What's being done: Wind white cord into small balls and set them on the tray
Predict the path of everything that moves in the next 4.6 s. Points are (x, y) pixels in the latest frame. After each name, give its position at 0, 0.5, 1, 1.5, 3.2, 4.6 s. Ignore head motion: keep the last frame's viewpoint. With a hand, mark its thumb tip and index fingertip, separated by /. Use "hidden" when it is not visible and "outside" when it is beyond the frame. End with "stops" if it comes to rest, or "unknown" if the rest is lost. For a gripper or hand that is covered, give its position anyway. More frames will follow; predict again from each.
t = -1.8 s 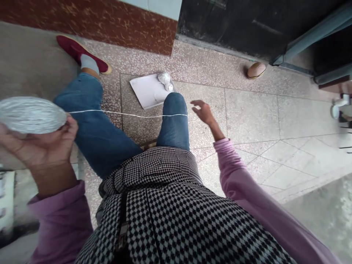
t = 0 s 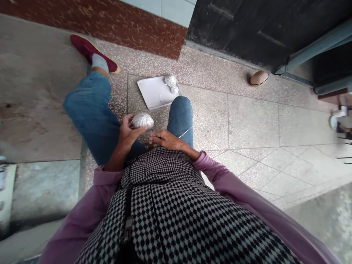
large white cord ball: (143, 122) (151, 129) (144, 125) (139, 122) (120, 121) (138, 121)
left hand: (148, 128)/(135, 118) (149, 133)/(145, 122) (149, 130)/(141, 120) (139, 124)/(142, 118) (113, 115)/(128, 114) (141, 124)/(137, 117)
right hand: (140, 139)/(152, 143) (148, 118)/(158, 127) (147, 127)/(153, 134) (143, 130)/(153, 137) (143, 125)/(154, 136) (143, 140)/(149, 146)

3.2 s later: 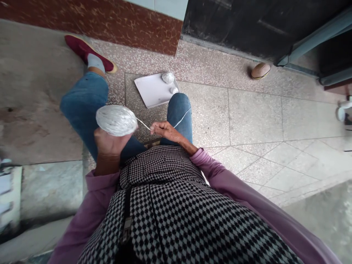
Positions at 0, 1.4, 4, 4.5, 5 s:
large white cord ball: (117, 120) (136, 120) hidden (150, 115) (161, 125)
left hand: (108, 114)/(125, 113) (139, 122)/(134, 116) unknown
right hand: (140, 124)/(152, 134) (142, 139)/(148, 145) (153, 122)/(165, 127) (155, 129)/(158, 132) (162, 111)/(163, 119)

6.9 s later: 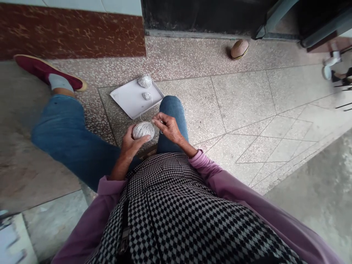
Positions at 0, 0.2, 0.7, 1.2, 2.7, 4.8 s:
large white cord ball: (144, 131) (142, 131) (145, 132) (130, 125) (132, 128) hidden
left hand: (150, 135)/(139, 126) (148, 134)/(138, 126) (149, 136)/(142, 125) (130, 123)/(127, 122) (129, 126)/(129, 125) unknown

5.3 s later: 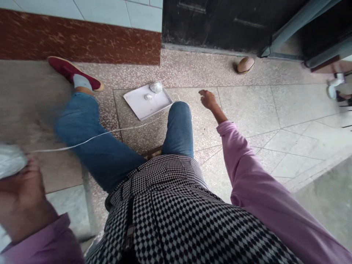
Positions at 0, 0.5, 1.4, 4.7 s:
large white cord ball: hidden (100, 121) (146, 139) (136, 130)
right hand: (197, 96)/(194, 94) (123, 127)/(120, 135) (140, 118)/(150, 128) (135, 142)/(147, 148)

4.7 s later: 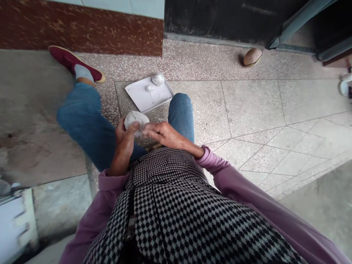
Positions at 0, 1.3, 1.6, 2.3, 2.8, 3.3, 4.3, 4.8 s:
large white cord ball: (136, 122) (137, 122) (152, 132) (147, 133) (145, 131) (143, 124) (147, 127) (149, 128)
left hand: (140, 121)/(134, 117) (136, 121)/(132, 120) (146, 130)/(150, 125) (143, 130)/(146, 121) (138, 127)/(144, 124) (138, 121)/(137, 116) unknown
right hand: (135, 133)/(147, 139) (133, 143)/(144, 147) (147, 88)/(155, 103) (147, 110)/(144, 114) (149, 114)/(156, 124) (147, 131)/(147, 132) (144, 120)/(152, 125) (142, 108)/(153, 118)

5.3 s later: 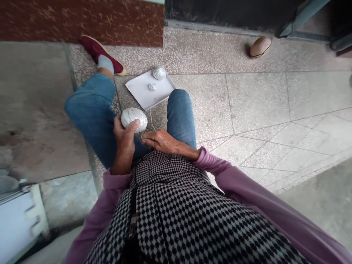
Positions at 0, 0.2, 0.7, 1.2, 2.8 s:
large white cord ball: (134, 120) (143, 123) (147, 132) (153, 134) (147, 129)
left hand: (139, 120)/(128, 114) (144, 124)/(138, 118) (141, 122)/(151, 124) (154, 128)/(152, 132) (146, 127)/(149, 125)
right hand: (141, 141)/(144, 147) (145, 120)/(150, 125) (137, 110)/(153, 119) (139, 113)/(153, 120) (149, 113)/(156, 119)

